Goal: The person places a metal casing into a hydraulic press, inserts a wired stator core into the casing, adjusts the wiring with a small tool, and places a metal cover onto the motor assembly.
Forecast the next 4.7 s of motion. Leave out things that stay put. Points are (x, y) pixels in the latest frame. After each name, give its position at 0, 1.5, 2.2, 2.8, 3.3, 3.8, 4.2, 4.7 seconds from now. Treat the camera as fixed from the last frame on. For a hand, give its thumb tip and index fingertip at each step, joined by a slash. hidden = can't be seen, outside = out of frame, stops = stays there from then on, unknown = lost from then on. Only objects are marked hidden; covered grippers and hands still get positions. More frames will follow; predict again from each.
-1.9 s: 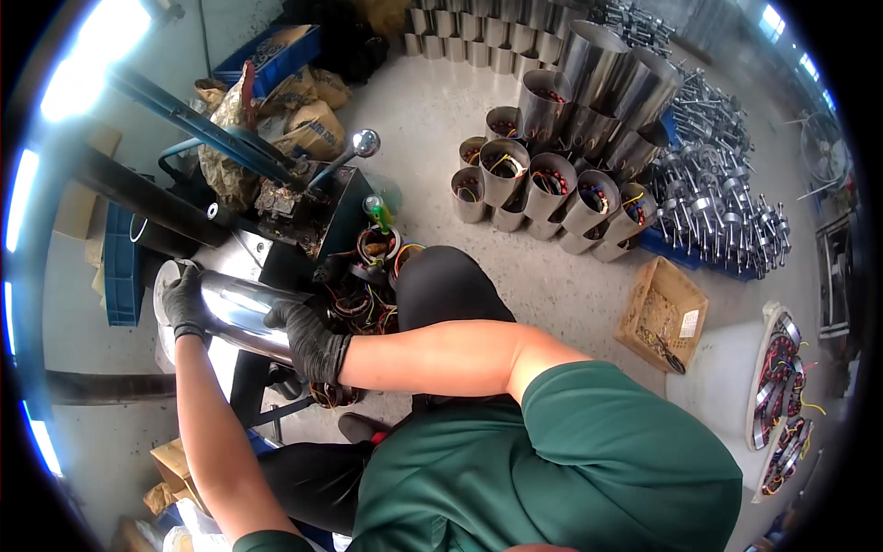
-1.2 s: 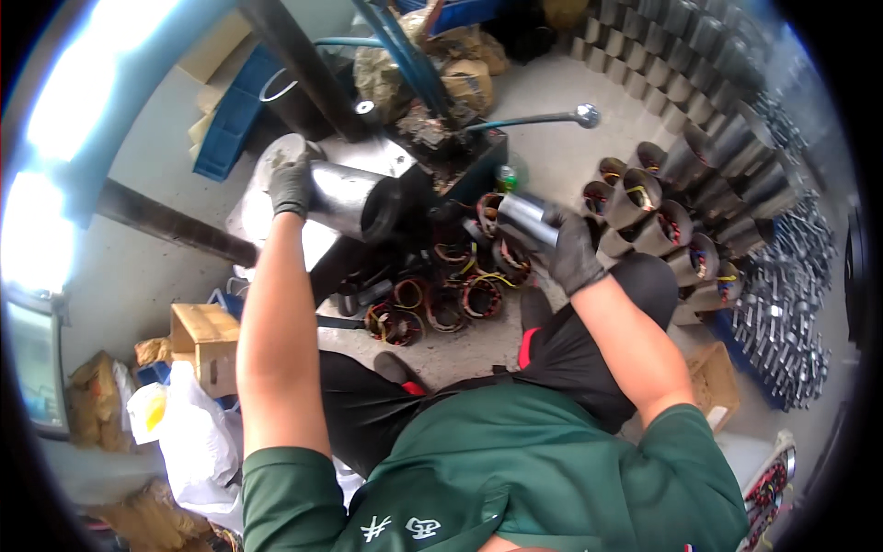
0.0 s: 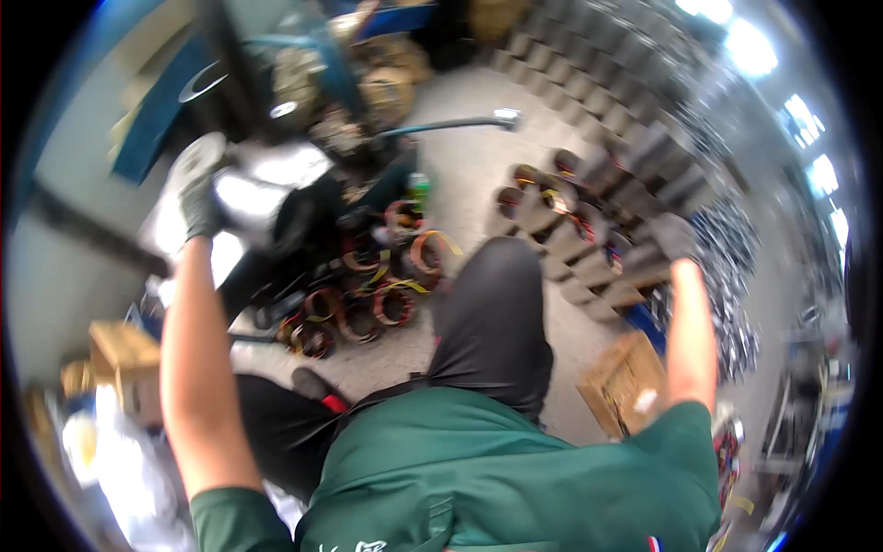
shiny steel motor casing: (648, 258) (622, 249) stops
thick grey metal sleeve: (265, 208) (238, 215) (190, 148) (163, 143) (161, 147) (106, 221) (109, 214) (119, 208)
left hand: (199, 167)/(199, 153) (202, 210)/(183, 212) (191, 175)/(209, 168) (179, 183)/(196, 178) (140, 228)/(153, 221) (111, 248)/(119, 226) (117, 246)/(126, 229) (114, 240)/(131, 233)
right hand: (632, 221)/(641, 217) (257, 223)/(258, 213) (196, 201)/(189, 168) (140, 153)/(156, 142) (169, 60)/(151, 98) (172, 176)/(153, 163) (312, 354)/(301, 347) (299, 356)/(290, 343)

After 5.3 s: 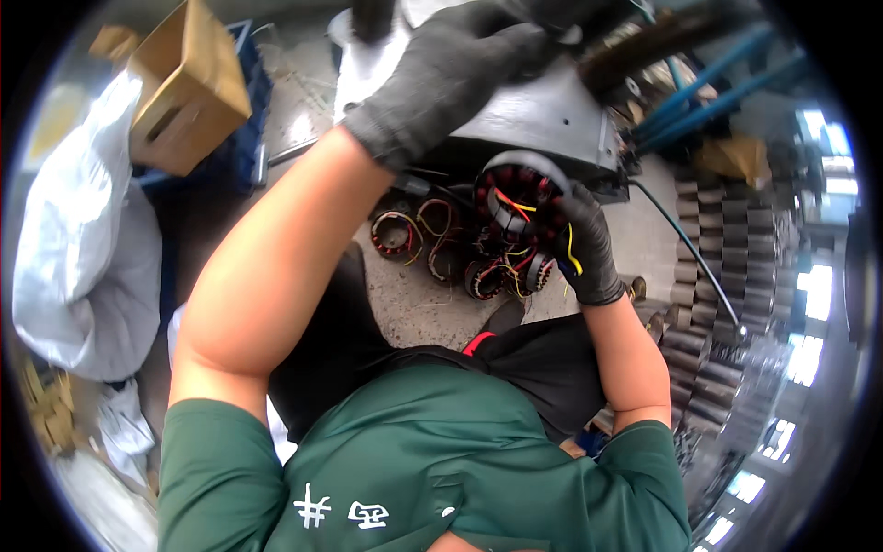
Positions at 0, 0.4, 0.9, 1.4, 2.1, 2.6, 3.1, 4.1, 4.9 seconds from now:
thick grey metal sleeve: (559, 11) (599, 20) stops
wired stator core with red coils: (521, 196) (599, 185) (599, 190) (601, 177) (498, 88) (482, 96) (509, 98) (539, 121) (520, 118)
thin metal rod tool: hidden hidden hidden hidden (592, 120) (608, 147) (638, 208) (591, 221) (599, 232)
left hand: (539, 34)/(539, 36) (572, 221)/(561, 139) (567, 227)/(570, 145) (589, 219)/(573, 124) (515, 102)/(503, 48) (479, 100)/(479, 45) (487, 102)/(491, 85) (526, 138)/(521, 61) (504, 118)/(508, 71)
right hand: (557, 202)/(543, 185) (649, 194)/(618, 164) (639, 201)/(615, 177) (639, 197)/(606, 165) (586, 137)/(604, 131) (617, 162)/(606, 129) (662, 224)/(633, 203) (586, 219)/(581, 198) (590, 237)/(587, 211)

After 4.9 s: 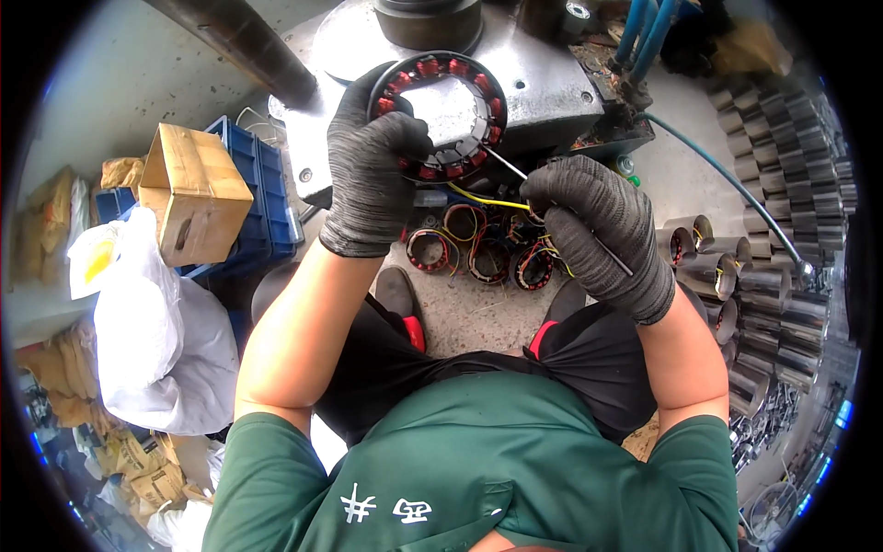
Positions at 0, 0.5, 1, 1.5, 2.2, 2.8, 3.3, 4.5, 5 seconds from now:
wired stator core with red coils: (437, 117) (437, 119) (443, 122) (438, 116) (448, 122) (442, 119) (448, 123) stops
thin metal rod tool: (559, 208) (566, 198) (528, 198) (562, 199) (556, 213) (564, 202) (569, 201) (598, 168) (570, 185)
left hand: (412, 130)/(408, 76) (407, 127)/(406, 97) (425, 142)/(393, 69) (416, 134)/(398, 71) (438, 146)/(401, 75) (422, 139)/(401, 79) (422, 145)/(408, 77) (422, 138)/(424, 85) (442, 140)/(415, 82)
right hand: (555, 217)/(536, 189) (563, 212)/(545, 183) (532, 217)/(517, 189) (559, 207)/(534, 184) (554, 217)/(532, 191) (562, 217)/(542, 190) (576, 224)/(558, 198) (629, 187)/(592, 161) (571, 197)/(554, 179)

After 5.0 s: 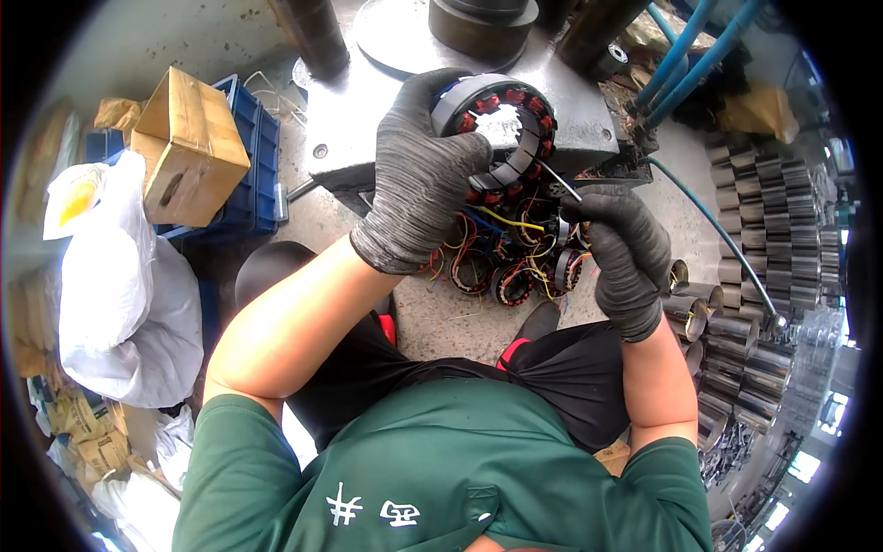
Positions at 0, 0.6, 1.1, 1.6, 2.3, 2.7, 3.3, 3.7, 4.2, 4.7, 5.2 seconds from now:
wired stator core with red coils: (493, 137) (494, 139) (501, 143) (501, 146) (504, 157) (512, 162) (504, 158) (506, 162) (504, 164) (504, 159) (510, 171)
thin metal rod tool: (596, 215) (607, 216) (612, 216) (592, 225) (631, 209) (630, 203) (592, 225) (614, 208) (585, 227) (606, 213) (599, 224)
left hand: (486, 146)/(468, 83) (487, 159)/(475, 85) (510, 170)/(499, 104) (496, 155)/(489, 91) (482, 156)/(491, 101) (501, 157)/(500, 101) (494, 158)/(489, 107) (493, 158)/(493, 103) (495, 164)/(490, 111) (506, 157)/(494, 105) (499, 176)/(498, 117)
right hand: (593, 226)/(580, 207) (609, 223)/(589, 200) (608, 217)/(590, 198) (584, 222)/(571, 208) (628, 221)/(613, 196) (643, 209)/(623, 187) (580, 220)/(571, 208) (610, 209)/(591, 193) (569, 218)/(561, 208) (595, 213)/(577, 202) (576, 208)/(562, 202)

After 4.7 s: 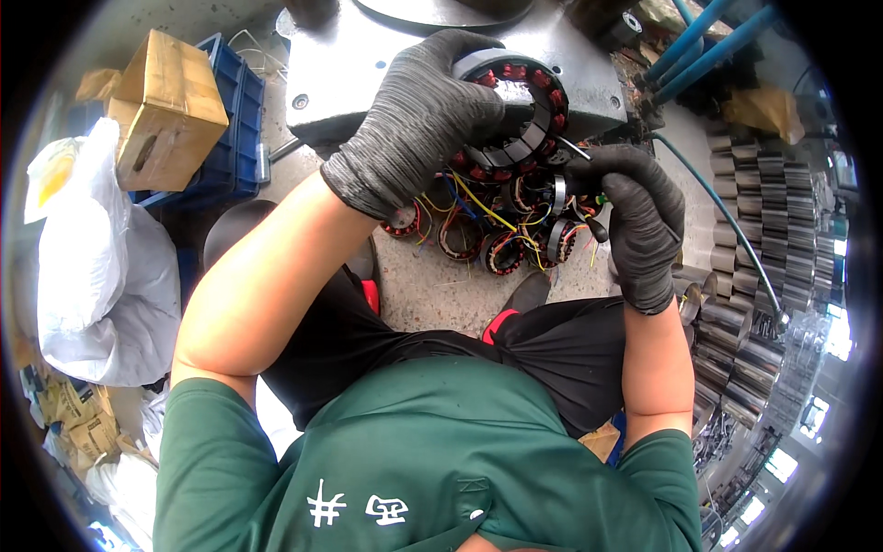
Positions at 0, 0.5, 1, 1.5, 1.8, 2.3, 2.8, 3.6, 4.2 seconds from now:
wired stator core with red coils: (506, 113) (512, 127) (510, 109) (416, 30) (457, 44) (549, 86) (553, 122) (511, 108) (520, 112)
thin metal rod tool: (618, 181) (608, 193) (589, 186) (646, 185) (653, 159) (620, 149) (630, 150) (656, 167) (652, 155)
left hand: (509, 110)/(497, 56) (500, 131)/(501, 69) (500, 105)/(500, 49) (404, 22)/outside (427, 49)/(438, 8) (551, 91)/(518, 31) (548, 124)/(514, 85) (490, 122)/(495, 111) (495, 125)/(496, 117)
right hand: (606, 180)/(586, 166) (583, 173)/(568, 165) (572, 170)/(563, 155) (651, 202)/(643, 182) (641, 138)/(629, 111) (590, 118)/(575, 94) (581, 123)/(601, 92) (684, 178)/(657, 148) (680, 157)/(644, 140)

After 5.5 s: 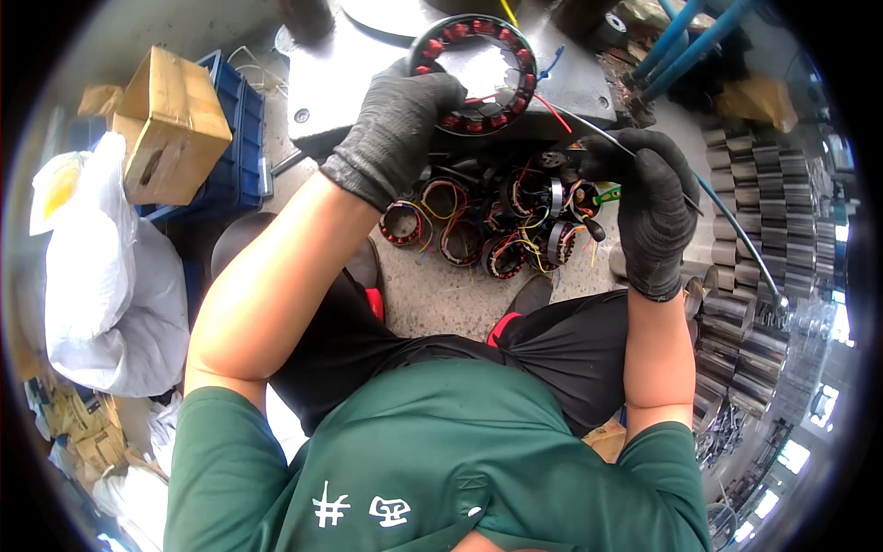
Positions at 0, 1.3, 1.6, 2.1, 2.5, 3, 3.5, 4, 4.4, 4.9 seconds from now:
wired stator core with red coils: (472, 75) (491, 83) (489, 87) (473, 69) (474, 58) (477, 67) (498, 79) (494, 69) (518, 102) (514, 107)
thin metal rod tool: (628, 150) (587, 163) (572, 167) (612, 176) (606, 172) (599, 163) (584, 179) (597, 153) (578, 144) (572, 142)
left hand: (460, 89)/(458, 76) (476, 103)/(472, 87) (472, 105)/(471, 80) (459, 98)/(460, 87) (462, 81)/(460, 72) (460, 125)/(471, 89) (480, 109)/(483, 73) (471, 96)/(463, 58) (487, 126)/(487, 77) (477, 128)/(479, 76)
right hand: (647, 157)/(623, 135) (580, 157)/(563, 139) (558, 155)/(549, 136) (601, 174)/(587, 157) (601, 172)/(583, 154) (589, 157)/(571, 141) (568, 175)/(563, 152) (600, 153)/(581, 139) (613, 148)/(592, 137) (605, 140)/(583, 130)

